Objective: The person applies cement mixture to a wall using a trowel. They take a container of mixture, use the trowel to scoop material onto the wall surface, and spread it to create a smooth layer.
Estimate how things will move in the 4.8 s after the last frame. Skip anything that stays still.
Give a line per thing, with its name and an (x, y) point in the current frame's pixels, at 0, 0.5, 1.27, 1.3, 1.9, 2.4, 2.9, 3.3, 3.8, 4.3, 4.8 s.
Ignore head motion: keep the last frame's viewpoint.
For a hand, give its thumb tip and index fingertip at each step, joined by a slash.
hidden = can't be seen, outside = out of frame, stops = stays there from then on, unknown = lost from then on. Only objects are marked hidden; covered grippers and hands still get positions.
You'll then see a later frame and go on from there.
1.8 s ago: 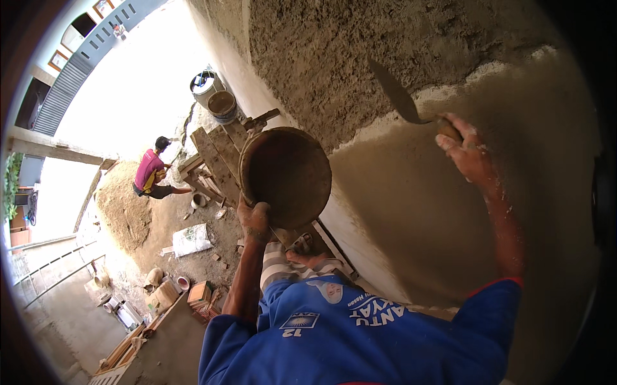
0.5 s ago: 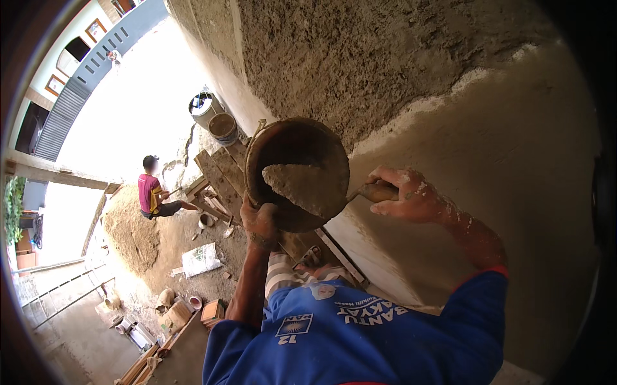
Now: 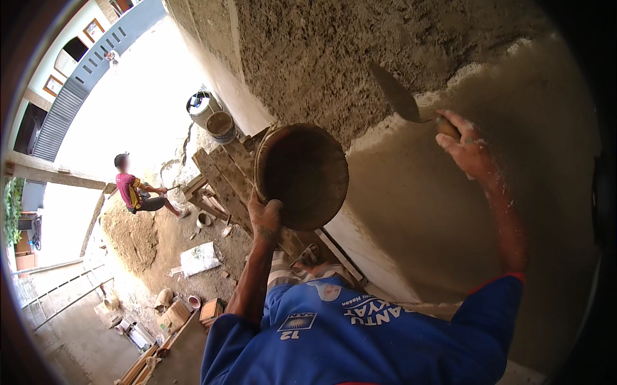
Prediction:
wooden-handled steel trowel: (409, 108) (338, 176) (286, 145) (285, 143) (345, 100) (326, 141) (286, 126) (298, 90) (314, 103) (311, 114) hidden
cement-coated round bucket with reddish inside: (301, 177) (314, 164) (261, 136) (259, 136) (266, 136) (290, 118) (271, 110) (246, 120) (265, 112) (273, 96) (280, 99)
left hand: (278, 202)/(272, 177) (288, 186)/(281, 155) (235, 166)/(231, 148) (233, 166)/(230, 149) (240, 157)/(238, 138) (262, 136)/(262, 110) (236, 133)/(238, 112) (219, 146)/(217, 128) (235, 131)/(237, 110) (238, 115)/(241, 90) (250, 117)/(250, 96)
right hand: (442, 135)/(441, 111) (359, 184)/(353, 169) (333, 160)/(331, 137) (333, 157)/(331, 135) (377, 122)/(375, 106) (332, 147)/(326, 136) (317, 145)/(315, 124) (336, 96)/(340, 91) (349, 111)/(344, 91) (335, 114)/(326, 100) (319, 143)/(314, 130)

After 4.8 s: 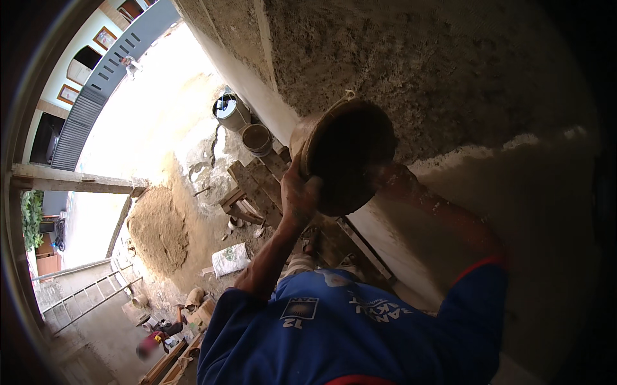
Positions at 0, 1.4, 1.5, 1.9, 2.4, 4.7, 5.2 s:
wooden-handled steel trowel: hidden (356, 140) (352, 159) (347, 155) hidden hidden (281, 103)
cement-coated round bucket with reddish inside: (344, 157) (313, 147) (315, 149) (334, 154) (345, 156) (312, 89) (263, 100)
left hand: (316, 179)/(310, 149) (285, 175)/(278, 150) (286, 178)/(278, 152) (298, 183)/(295, 148) (315, 183)/(304, 145) (271, 106)/(269, 75) (238, 127)/(235, 110)
right hand: (372, 184)/(366, 169) (396, 157)/(397, 136) (393, 170)/(393, 149) (363, 163)/(355, 148) (391, 152)/(388, 142) (345, 120)/(334, 116) (314, 123)/(313, 104)

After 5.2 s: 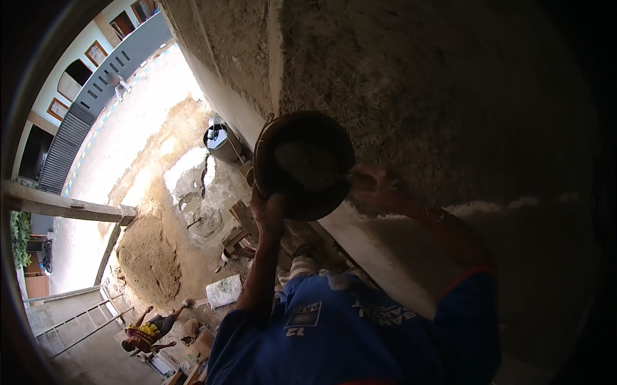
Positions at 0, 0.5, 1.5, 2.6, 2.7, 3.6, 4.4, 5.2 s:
wooden-handled steel trowel: (323, 170) (376, 115) (343, 192) (326, 175) (319, 165) (360, 183) hidden (371, 140)
cement-coated round bucket with reddish inside: (304, 166) (275, 194) (335, 174) (317, 161) (301, 161) (299, 166) (307, 175) (318, 167)
left hand: (279, 195)/(272, 174) (260, 219)/(253, 205) (300, 194)/(299, 165) (289, 185)/(281, 162) (278, 188)/(269, 167) (284, 198)/(273, 184) (286, 199)/(276, 174) (305, 201)/(289, 180)
right hand: (358, 194)/(354, 172) (394, 137)/(400, 124) (368, 194)/(355, 182) (346, 193)/(343, 177) (350, 188)/(346, 169) (374, 187)/(368, 177) (357, 184)/(342, 175) (404, 173)/(386, 167)

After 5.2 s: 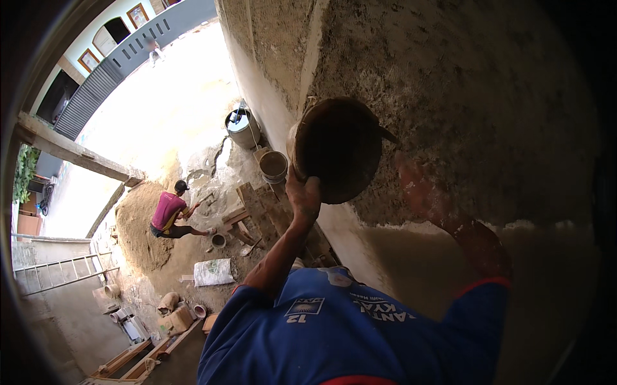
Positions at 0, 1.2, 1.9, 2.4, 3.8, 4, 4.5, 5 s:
wooden-handled steel trowel: (388, 138) (369, 168) (347, 168) (333, 169) (326, 163) (322, 159) (349, 131) hidden
cement-coated round bucket with reddish inside: (335, 150) (355, 152) (354, 150) (323, 146) (303, 140) (314, 137) (316, 139) (331, 142)
left hand: (316, 177)/(306, 157) (321, 177)/(317, 151) (323, 180)/(318, 142) (294, 171)/(286, 148) (281, 170)/(274, 157) (286, 166)/(280, 152) (281, 160)/(282, 135) (296, 162)/(294, 136)
right hand: (412, 174)/(396, 165) (394, 183)/(378, 174) (385, 167)/(379, 152) (340, 183)/(341, 167) (331, 176)/(329, 172) (316, 166)/(317, 155) (365, 141)/(350, 130) (379, 159)/(364, 148)

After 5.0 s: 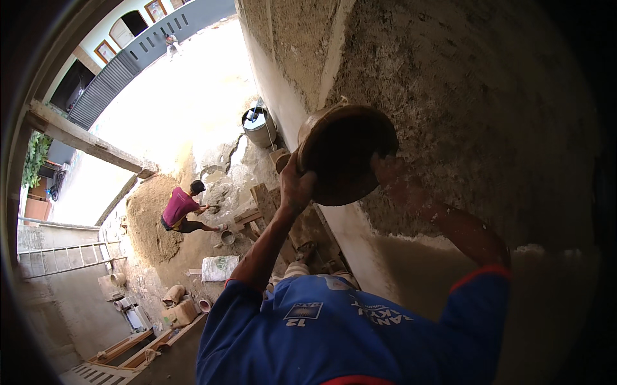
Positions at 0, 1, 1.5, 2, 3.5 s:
wooden-handled steel trowel: hidden hidden hidden (325, 159) (395, 255)
cement-coated round bucket with reddish inside: (346, 155) (339, 140) (344, 153) (273, 158) (300, 223)
left hand: (310, 174)/(308, 147) (314, 168)/(298, 147) (310, 173)/(304, 144) (253, 183)/(243, 169) (286, 254)/(286, 259)
right hand: (393, 172)/(379, 161) (409, 156)/(408, 152) (369, 184)/(366, 179) (359, 183)/(358, 162) (387, 252)/(385, 240)

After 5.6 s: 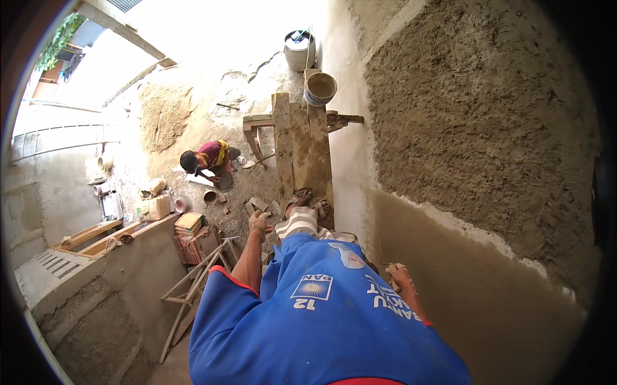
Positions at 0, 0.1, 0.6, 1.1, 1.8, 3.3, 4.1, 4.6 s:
wooden-handled steel trowel: (391, 273) (398, 265) (385, 266) (388, 271) (383, 286) (359, 278) (351, 300) (334, 328)
cement-coated round bucket with wire handle: (224, 181) (224, 181) (224, 181) (224, 181) (224, 181) (301, 115) (294, 120) (294, 120)
left hand: (265, 214)/(260, 210) (265, 213)/(260, 210) (266, 221)/(258, 217) (268, 233)/(261, 230) (283, 199)/(276, 196) (281, 117)/(280, 121) (284, 200)/(280, 195) (318, 250)/(315, 244)
right hand: (386, 269)/(389, 267) (391, 261)/(394, 258) (382, 264)/(385, 259) (383, 269)/(386, 264) (376, 280)/(381, 276) (360, 290)/(366, 290) (348, 312)/(352, 310) (332, 335)/(333, 336)

